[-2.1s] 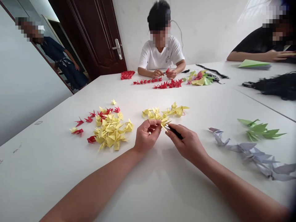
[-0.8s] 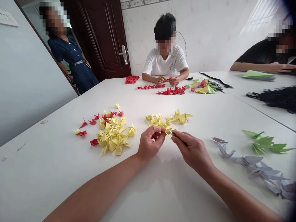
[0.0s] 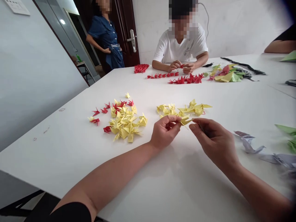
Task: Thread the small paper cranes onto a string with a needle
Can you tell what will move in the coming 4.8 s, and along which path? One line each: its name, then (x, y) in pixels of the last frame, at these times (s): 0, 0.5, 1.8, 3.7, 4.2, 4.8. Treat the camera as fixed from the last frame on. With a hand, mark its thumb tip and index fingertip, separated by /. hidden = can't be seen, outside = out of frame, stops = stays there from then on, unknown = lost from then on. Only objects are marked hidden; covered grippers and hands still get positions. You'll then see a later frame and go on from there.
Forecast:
black thread snips: (200, 125) (205, 113) (282, 81) hidden (204, 107) (203, 109)
yellow paper crane: (185, 121) (198, 113) hidden hidden hidden hidden
yellow paper crane: hidden hidden (217, 81) hidden (194, 110) (194, 108)
left hand: (182, 124)/(181, 120) (154, 118)/(158, 117) (205, 96)/(216, 85) (158, 102)/(163, 95) (128, 111)/(133, 111) (127, 112)/(131, 113)
right hand: (190, 126)/(191, 123) (197, 113)/(197, 115) (232, 74)/(215, 90) unknown

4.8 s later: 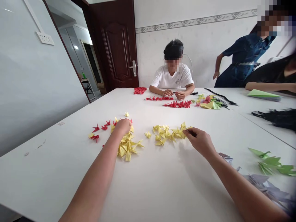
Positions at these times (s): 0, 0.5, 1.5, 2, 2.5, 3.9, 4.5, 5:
black thread snips: (192, 133) (190, 122) (202, 132) (199, 128) (198, 128) (196, 131) (197, 129) (192, 130)
yellow paper crane: (129, 128) (163, 117) (183, 119) (185, 121) (186, 121) (190, 130) (192, 142) (192, 142)
left hand: (127, 131)/(131, 132) (161, 115)/(160, 116) (179, 125)/(180, 120) (182, 128)/(184, 124) (182, 127)/(183, 124) (131, 126)/(131, 128) (130, 122)/(131, 117) (131, 120)/(134, 121)
right hand: (184, 131)/(185, 134) (184, 123)/(181, 118) (199, 136)/(192, 121) (201, 133)/(192, 121) (200, 133)/(191, 123) (192, 131)/(190, 134) (192, 130)/(193, 133) (187, 130)/(187, 133)

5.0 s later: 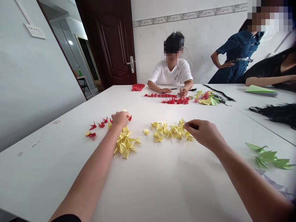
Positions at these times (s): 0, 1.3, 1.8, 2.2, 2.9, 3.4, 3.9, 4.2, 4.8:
black thread snips: (190, 125) (207, 130) (195, 124) (194, 127) (196, 127) (209, 133) (189, 111) (183, 93) (178, 151)
red paper crane: (129, 118) (182, 114) (185, 116) (186, 119) (189, 119) (188, 125) (182, 114) hidden hidden
red paper crane: hidden (114, 119) (114, 119) (114, 119) (114, 119) (114, 119) (113, 122) (112, 123) (112, 125)
left hand: (129, 117)/(131, 118) (175, 122)/(183, 114) (175, 124)/(188, 117) (178, 124)/(189, 118) (184, 127)/(191, 119) (189, 133)/(183, 111) (133, 103)/(132, 99) (113, 100)/(114, 98) (112, 125)/(114, 124)
right hand: (185, 125)/(185, 129) (193, 131)/(184, 123) (196, 130)/(185, 125) (196, 130)/(185, 124) (200, 131)/(187, 124) (191, 133)/(185, 125) (182, 112)/(183, 116) (177, 95)/(177, 101) (168, 149)/(170, 155)

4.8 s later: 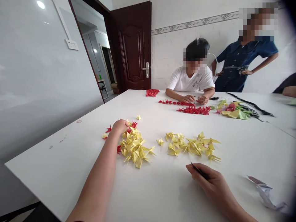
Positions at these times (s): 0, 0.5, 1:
black thread snips: (199, 171) (201, 170) (222, 156)
red paper crane: (128, 130) (167, 116) (230, 151)
left hand: (127, 129)/(129, 128) (160, 114)/(158, 114) (214, 161)/(214, 163)
right hand: (188, 166)/(189, 173) (190, 165)/(189, 172) (211, 156)/(208, 158)

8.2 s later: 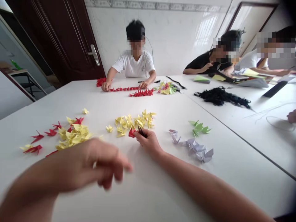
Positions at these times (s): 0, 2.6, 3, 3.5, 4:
black thread snips: (142, 132) (138, 139) (144, 131) (143, 132) (140, 133)
right hand: (134, 132)/(137, 139) (135, 134)/(126, 131) (138, 131)/(134, 129) (136, 132)/(136, 126) (137, 134)/(135, 131)

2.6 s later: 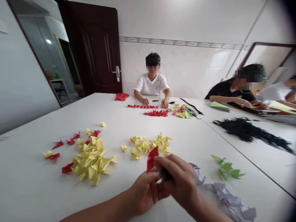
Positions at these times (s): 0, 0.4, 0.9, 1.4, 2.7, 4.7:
black thread snips: (165, 175) (165, 161) (164, 162) (161, 161) (158, 158) hidden
right hand: (160, 166)/(151, 161) (158, 159)/(154, 156) (156, 160)/(156, 152) (157, 162)/(155, 158) (158, 159)/(155, 157) unknown

